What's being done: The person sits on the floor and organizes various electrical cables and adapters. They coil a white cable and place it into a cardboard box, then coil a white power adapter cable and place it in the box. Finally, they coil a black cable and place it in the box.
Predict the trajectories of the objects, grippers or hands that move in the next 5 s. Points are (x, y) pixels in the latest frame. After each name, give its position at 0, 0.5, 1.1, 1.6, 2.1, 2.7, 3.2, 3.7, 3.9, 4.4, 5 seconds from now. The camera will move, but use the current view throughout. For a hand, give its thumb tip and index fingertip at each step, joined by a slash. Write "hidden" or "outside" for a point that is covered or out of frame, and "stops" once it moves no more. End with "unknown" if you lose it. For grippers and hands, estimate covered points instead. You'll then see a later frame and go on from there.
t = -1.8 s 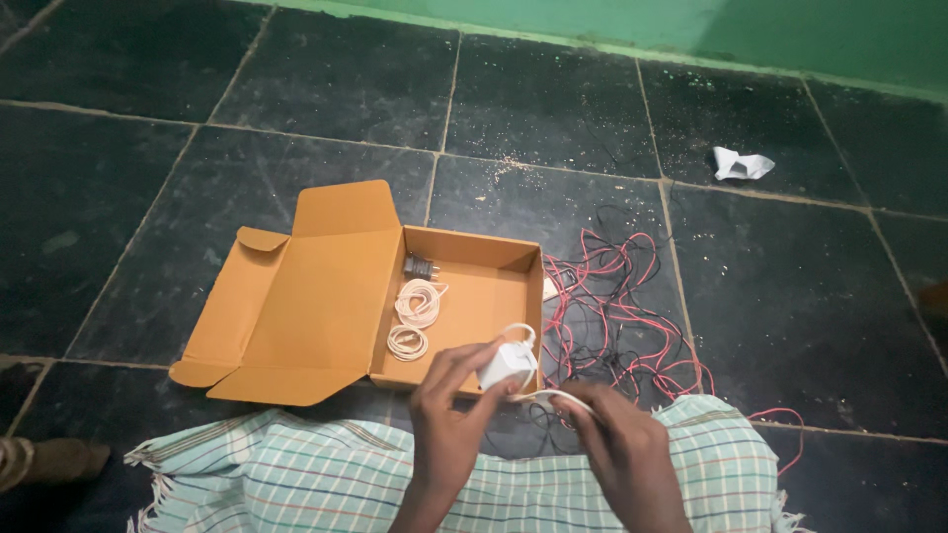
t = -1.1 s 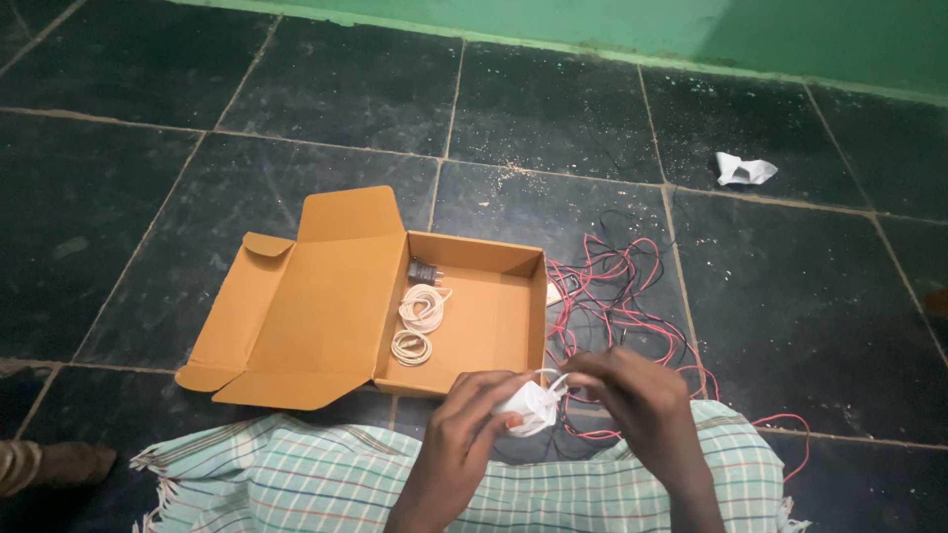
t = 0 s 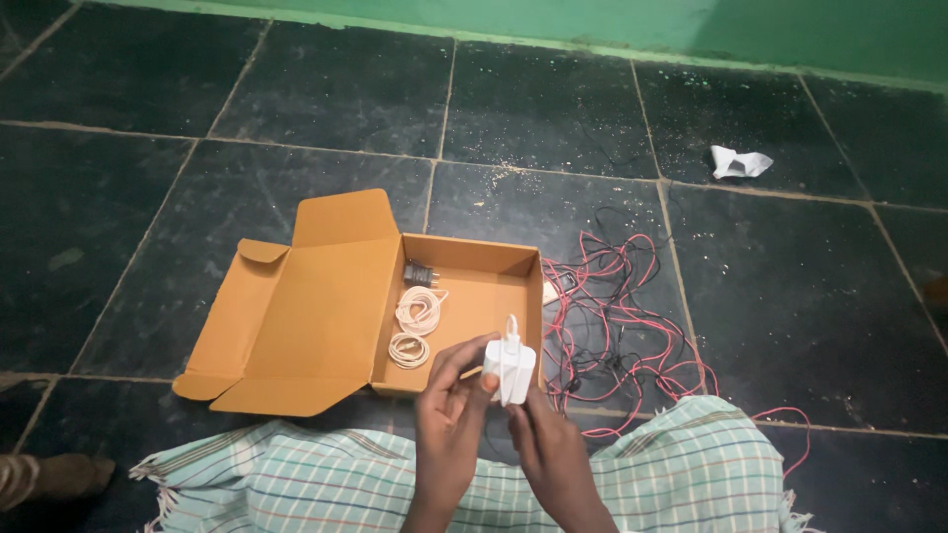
white power adapter with cable: (510, 366) (495, 353) (514, 395) (531, 406) (506, 366) (511, 381) (530, 419) (519, 430) (494, 389) (491, 367) (494, 371)
left hand: (492, 377)/(491, 338) (488, 365)/(476, 330) (504, 406)/(507, 367) (510, 409)/(517, 370) (495, 384)/(483, 345) (495, 399)/(503, 355) (508, 429)/(531, 395) (496, 429)/(509, 395) (470, 402)/(476, 363) (480, 387)/(470, 351) (473, 392)/(480, 352)
right hand: (514, 412)/(518, 408) (512, 440)/(515, 424) (553, 400)/(559, 385) (551, 404)/(544, 382) (507, 444)/(504, 415) (563, 411)/(566, 396) (587, 390)/(577, 371) (557, 380)/(544, 369) (528, 409)/(524, 384) (501, 444)/(507, 427) (546, 439)/(550, 420)

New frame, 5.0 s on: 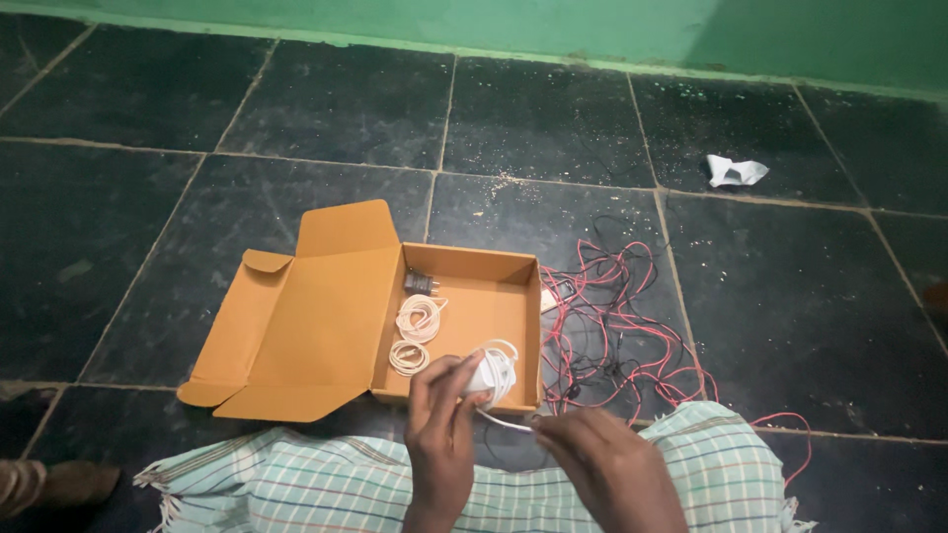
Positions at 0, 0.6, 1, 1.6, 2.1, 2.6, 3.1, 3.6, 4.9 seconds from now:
white power adapter with cable: (492, 375) (525, 417) (518, 421) (512, 401) (507, 393) (513, 392) (514, 398) (509, 399) (487, 373)
left hand: (471, 396)/(477, 356) (500, 433)/(514, 398) (501, 436)/(509, 400) (492, 413)/(496, 378) (498, 409)/(493, 375) (490, 412)/(510, 372) (496, 412)/(510, 379) (485, 412)/(489, 376) (467, 394)/(452, 357)
right hand: (543, 442)/(547, 423) (589, 407)/(588, 389) (574, 384)/(575, 360) (564, 384)/(548, 361) (541, 386)/(536, 370) (543, 384)/(538, 366) (543, 389)/(535, 371) (540, 392)/(533, 375) (512, 429)/(520, 410)

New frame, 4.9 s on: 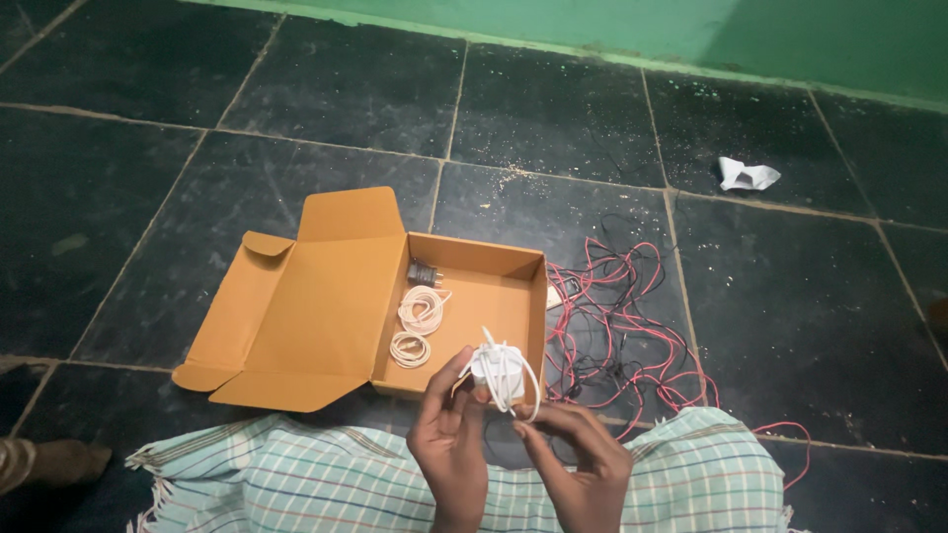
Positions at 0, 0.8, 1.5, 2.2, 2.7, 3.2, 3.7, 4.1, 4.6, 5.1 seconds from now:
white power adapter with cable: (499, 372) (514, 375) (513, 385) (510, 372) (502, 365) (502, 373) (515, 383) stops
left hand: (478, 392)/(464, 354) (503, 399)/(489, 366) (498, 406)/(487, 350) (492, 413)/(523, 375) (490, 399)/(501, 361) (484, 397)/(494, 360) (487, 411)/(515, 378) (496, 413)/(519, 376) (484, 415)/(521, 368) (485, 413)/(514, 365)
right hand: (522, 430)/(531, 411) (537, 419)/(544, 402) (551, 385)/(544, 367) (531, 420)/(551, 383) (522, 420)/(531, 405) (561, 392)/(555, 370) (549, 393)/(550, 372) (548, 397)/(551, 359) (556, 377)/(545, 364) (545, 379)/(539, 357)

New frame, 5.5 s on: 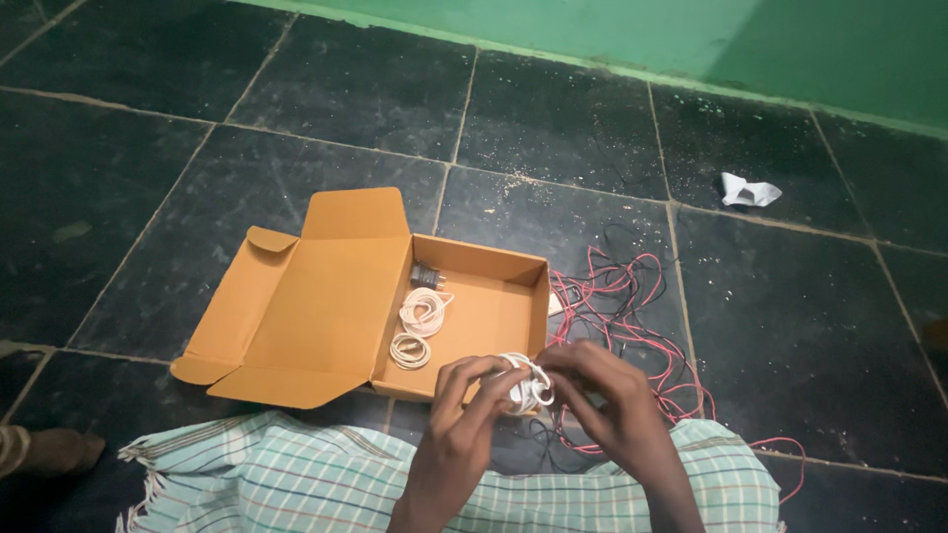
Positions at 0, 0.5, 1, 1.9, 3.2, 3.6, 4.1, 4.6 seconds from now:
white power adapter with cable: (521, 385) (527, 390) (531, 401) (446, 343) (360, 335) stops
left hand: (499, 408)/(523, 369) (504, 410)/(522, 363) (518, 418)/(514, 354) (461, 373)/(453, 343) (373, 363)/(373, 350) (368, 363)/(370, 349) (371, 365)/(373, 351) (374, 366)/(377, 353)
right hand: (553, 384)/(544, 361) (556, 387)/(543, 373) (560, 365)/(573, 356) (486, 376)/(484, 346) (400, 377)/(402, 360) (396, 373)/(399, 366) (394, 362)/(398, 356) (410, 376)/(397, 362)

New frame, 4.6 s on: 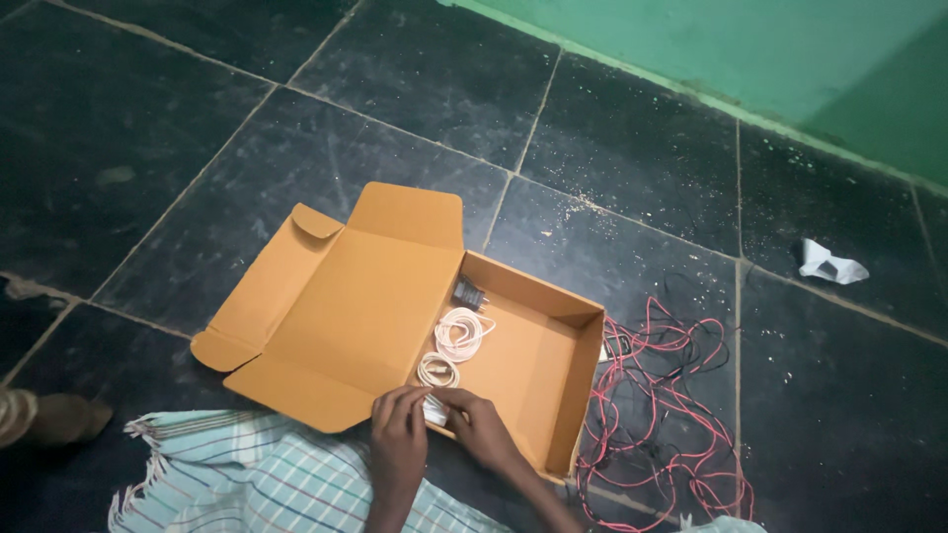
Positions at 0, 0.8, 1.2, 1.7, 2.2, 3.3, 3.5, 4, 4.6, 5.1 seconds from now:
white power adapter with cable: (434, 409) hidden hidden (483, 428) (518, 461) stops
thin black cable: (641, 413) (641, 413) (641, 413) (641, 413) (638, 433) (639, 434) (634, 430) (600, 430) (549, 438) (539, 429)
left hand: (419, 403)/(425, 390) (451, 411)/(452, 406) (451, 403)/(445, 398) (452, 396)/(447, 393) (495, 404)/(500, 391) (592, 464)/(602, 449) (586, 454)/(596, 443) (571, 428)/(572, 418) (518, 404)/(522, 396) (451, 370)/(457, 364)
right hand: (450, 413)/(438, 394) (448, 413)/(451, 407) (463, 415)/(465, 406) (618, 428)/(628, 420) (619, 428)/(619, 422) (669, 423)/(665, 417) (673, 423)/(671, 415) (632, 438)/(616, 432) (571, 466)/(576, 456) (615, 476)/(617, 472)

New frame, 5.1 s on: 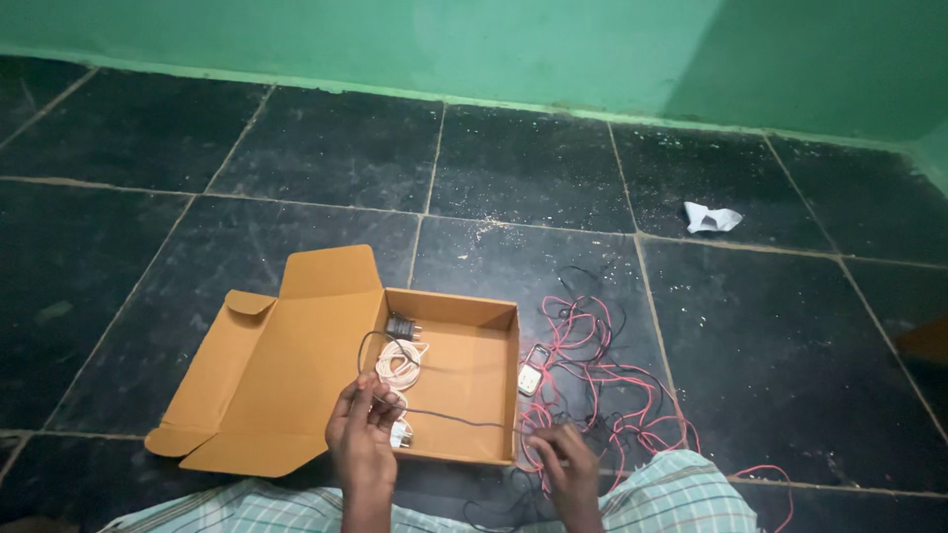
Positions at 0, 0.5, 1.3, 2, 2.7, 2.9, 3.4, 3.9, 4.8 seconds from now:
thin black cable: (456, 419) (445, 419) (475, 392) (468, 420) (454, 394) (464, 374) (473, 403) (468, 421) (514, 425)
left hand: (363, 388)/(370, 383) (320, 394)/(326, 387) (481, 423)/(474, 399) (438, 407)/(414, 395) (353, 413)/(339, 408) (410, 411)/(404, 399) (482, 434)/(481, 407) (420, 413)/(425, 409) (426, 420)/(436, 414)
right hand: (534, 441)/(537, 437) (547, 438)/(549, 434) (516, 431)/(516, 422) (512, 441)/(508, 431) (538, 426)/(539, 414) (540, 419)/(542, 409) (498, 445)/(496, 424) (512, 440)/(501, 423) (629, 385)/(615, 377)

